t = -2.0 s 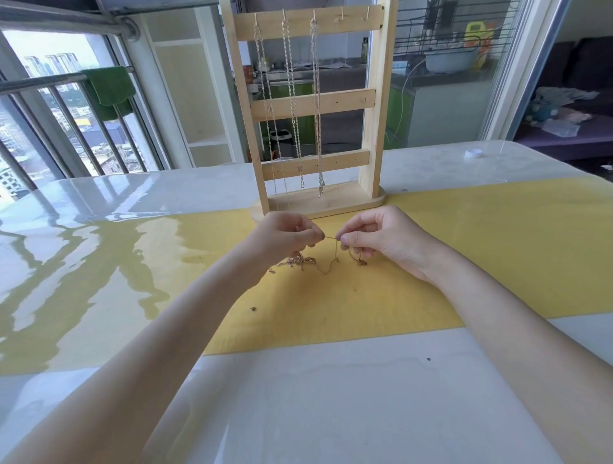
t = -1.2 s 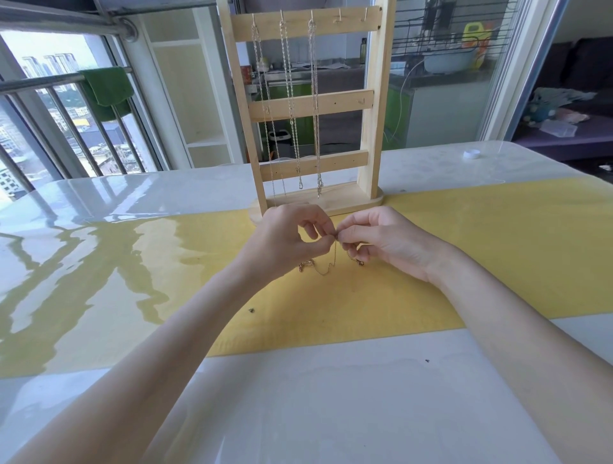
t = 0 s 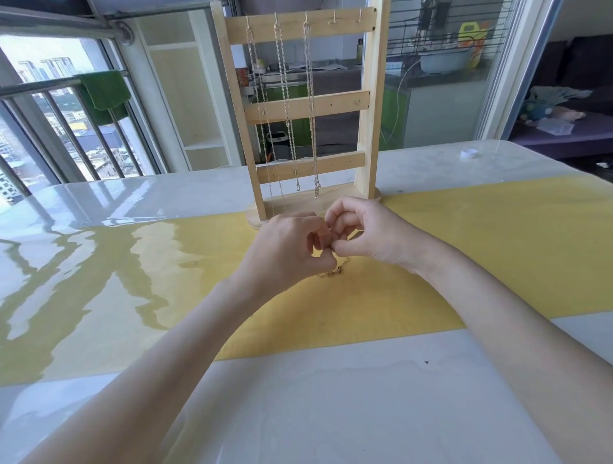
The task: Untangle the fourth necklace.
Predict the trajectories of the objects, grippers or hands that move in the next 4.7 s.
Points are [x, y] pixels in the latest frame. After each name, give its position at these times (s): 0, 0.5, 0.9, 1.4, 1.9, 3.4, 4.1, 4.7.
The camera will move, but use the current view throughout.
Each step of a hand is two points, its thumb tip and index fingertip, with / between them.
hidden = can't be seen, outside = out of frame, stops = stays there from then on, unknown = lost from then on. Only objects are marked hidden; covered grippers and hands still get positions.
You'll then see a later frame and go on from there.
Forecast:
thin gold necklace with small charm: [335, 266] [334, 260] [337, 246] [337, 250] [328, 250] [328, 236] [334, 221] [343, 228]
left hand: [328, 254]/[328, 252] [327, 242]/[326, 242] [322, 228]/[320, 233] [334, 226]/[334, 226] [320, 219]/[319, 224] [309, 200]/[325, 236] [308, 208]/[334, 236] [327, 220]/[337, 236]
right hand: [328, 249]/[324, 229] [327, 239]/[332, 216] [331, 216]/[349, 200] [329, 217]/[343, 202] [325, 229]/[337, 217] [362, 211]/[367, 206] [377, 201]/[380, 204] [381, 213]/[385, 207]

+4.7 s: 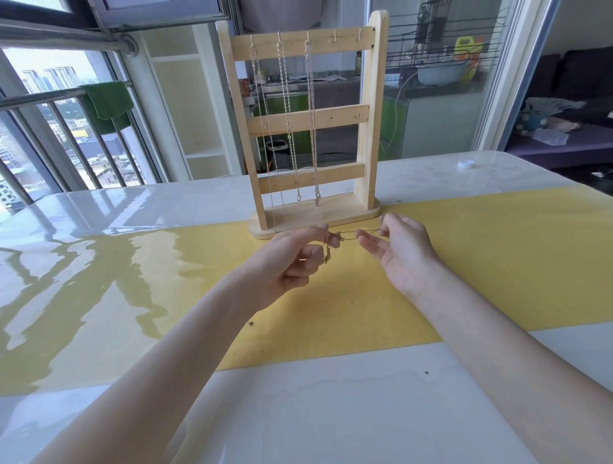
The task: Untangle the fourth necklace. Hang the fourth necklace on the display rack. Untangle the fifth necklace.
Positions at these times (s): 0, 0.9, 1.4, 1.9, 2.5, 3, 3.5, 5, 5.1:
thin gold necklace with small charm: [343, 238] [330, 256] [334, 234] [333, 246] [352, 203] [343, 150] [327, 119] [333, 120] [333, 120]
left hand: [328, 230]/[338, 247] [271, 209]/[300, 253] [269, 197]/[292, 226] [288, 216]/[315, 235] [338, 176]/[348, 182] [327, 82]/[336, 96] [316, 62]/[329, 84] [286, 259]/[295, 259] [286, 263]/[289, 256]
right hand: [380, 224]/[385, 218] [338, 231]/[346, 246] [390, 200]/[361, 235] [374, 196]/[341, 192] [322, 101]/[301, 104] [339, 94]/[328, 114] [322, 22]/[321, 27] [296, 257]/[297, 263] [289, 270]/[296, 273]

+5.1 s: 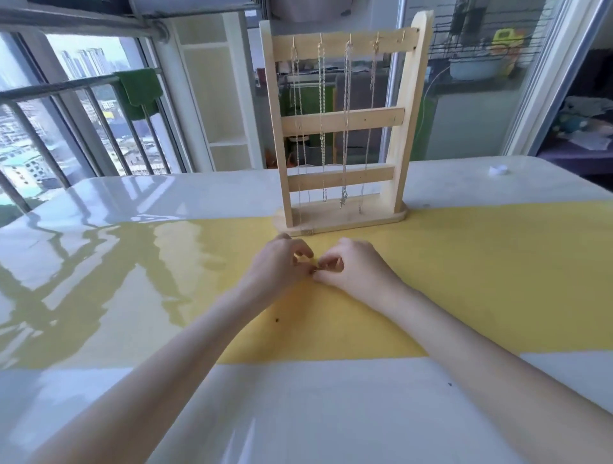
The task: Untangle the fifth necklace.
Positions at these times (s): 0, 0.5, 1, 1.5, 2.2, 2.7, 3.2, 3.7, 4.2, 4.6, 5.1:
chain necklace with round pendant: [313, 269] [328, 250] [341, 236] [354, 239] [344, 247] [337, 252] [353, 254] stops
left hand: [310, 263]/[313, 256] [316, 248]/[315, 251] [341, 237]/[341, 233] [360, 235]/[364, 239] [326, 232]/[328, 241] [327, 234]/[323, 245] [326, 238]/[327, 251] [349, 233]/[354, 230] [336, 216]/[344, 218] [337, 226]/[340, 220] [345, 231]/[347, 221]
right hand: [313, 271]/[320, 274] [328, 231]/[330, 226] [341, 212]/[347, 209] [351, 218]/[360, 212] [364, 256]/[360, 254] [367, 231]/[374, 245] [382, 210]/[378, 218] [357, 229]/[351, 227] [358, 235]/[353, 221] [354, 238]/[357, 228] [344, 233]/[345, 227]

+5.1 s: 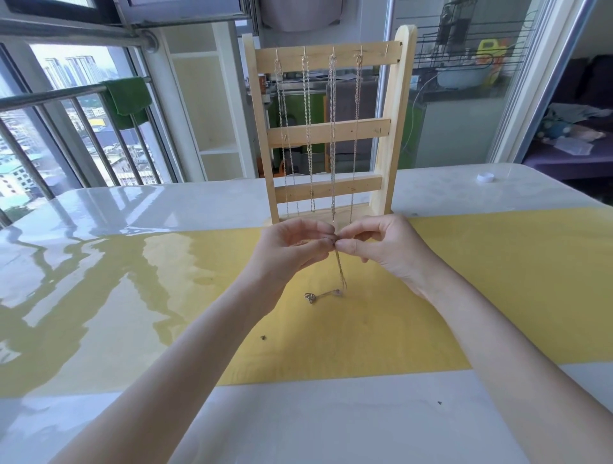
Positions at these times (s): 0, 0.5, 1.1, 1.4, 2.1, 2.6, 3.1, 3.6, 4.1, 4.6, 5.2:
chain necklace with round pendant: [340, 268] [346, 272] [336, 274] [342, 273] [345, 269] [340, 272] [341, 268] [355, 257] [346, 236] [338, 240] [331, 287]
left hand: [333, 244]/[335, 234] [342, 249]/[339, 244] [329, 259]/[331, 251] [335, 254]/[338, 251] [340, 249]/[338, 242] [338, 247]/[341, 247] [337, 233]/[336, 231] [328, 216]/[326, 224] [302, 220]/[290, 222] [301, 211]/[297, 213] [291, 253]/[293, 257]
right hand: [331, 245]/[333, 240] [338, 248]/[338, 254] [331, 259]/[335, 261] [336, 248]/[340, 259] [339, 251]/[344, 255] [338, 242]/[341, 249] [344, 231]/[345, 244] [348, 234]/[344, 241] [361, 215]/[356, 224] [359, 221]/[360, 231] [349, 260]/[342, 263]

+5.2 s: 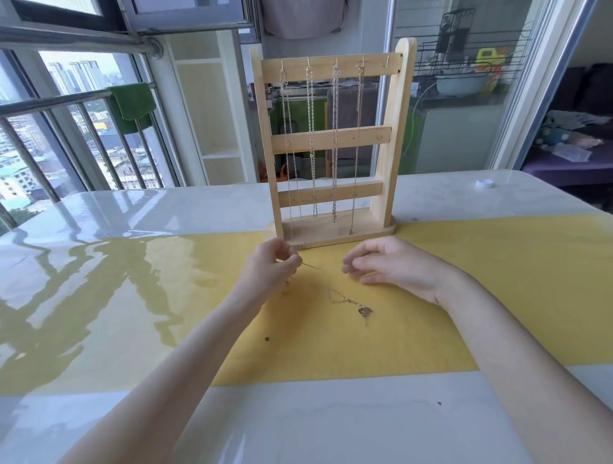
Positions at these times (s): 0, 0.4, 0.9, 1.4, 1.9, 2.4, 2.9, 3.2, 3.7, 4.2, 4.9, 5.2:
chain necklace with round pendant: [333, 290] [335, 293] [352, 299] [352, 292] [354, 288] [345, 273] [342, 281] [344, 286] [338, 284] [340, 282] stops
left hand: [294, 257]/[296, 261] [293, 261]/[298, 263] [345, 291]/[349, 290] [348, 287]/[348, 288] [350, 282]/[349, 285] [340, 276]/[340, 279] [342, 281]/[338, 279] [346, 285]/[341, 281] [342, 282]/[337, 276] [341, 282]/[336, 279] [343, 281]/[336, 278] [340, 270]/[331, 274]
right hand: [351, 264]/[343, 267] [351, 300]/[350, 300] [348, 299]/[353, 304] [347, 283]/[348, 290] [346, 276]/[347, 283] [344, 267]/[345, 272] [338, 277]/[343, 281] [342, 285]/[343, 290] [335, 281]/[338, 287] [338, 282]/[341, 288] [334, 282]/[344, 286] [334, 281]/[346, 280]

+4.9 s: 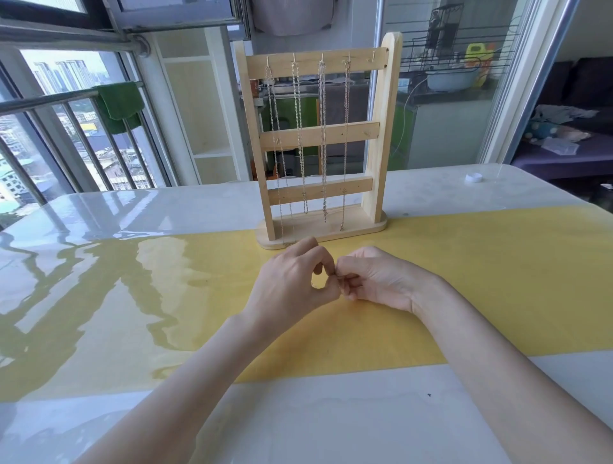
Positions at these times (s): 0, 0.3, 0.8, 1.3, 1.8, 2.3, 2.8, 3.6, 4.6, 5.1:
chain necklace with round pendant: [336, 275] [332, 274] [324, 272] [317, 271] [318, 272] [313, 275] [317, 268] [310, 276] [316, 271] [307, 258]
left hand: [333, 277]/[326, 274] [330, 266]/[321, 270] [332, 267]/[329, 269] [316, 251]/[318, 261] [315, 256]/[317, 263] [316, 254]/[313, 260] [315, 251]/[311, 254] [312, 254]/[294, 237] [324, 249]/[313, 236] [310, 252]/[306, 247]
right hand: [325, 278]/[334, 282] [325, 277]/[335, 276] [327, 272]/[335, 268] [314, 251]/[316, 232] [315, 257]/[319, 234] [314, 255]/[324, 234] [313, 251]/[321, 232] [311, 257]/[320, 237] [317, 250]/[329, 233] [308, 253]/[318, 233]

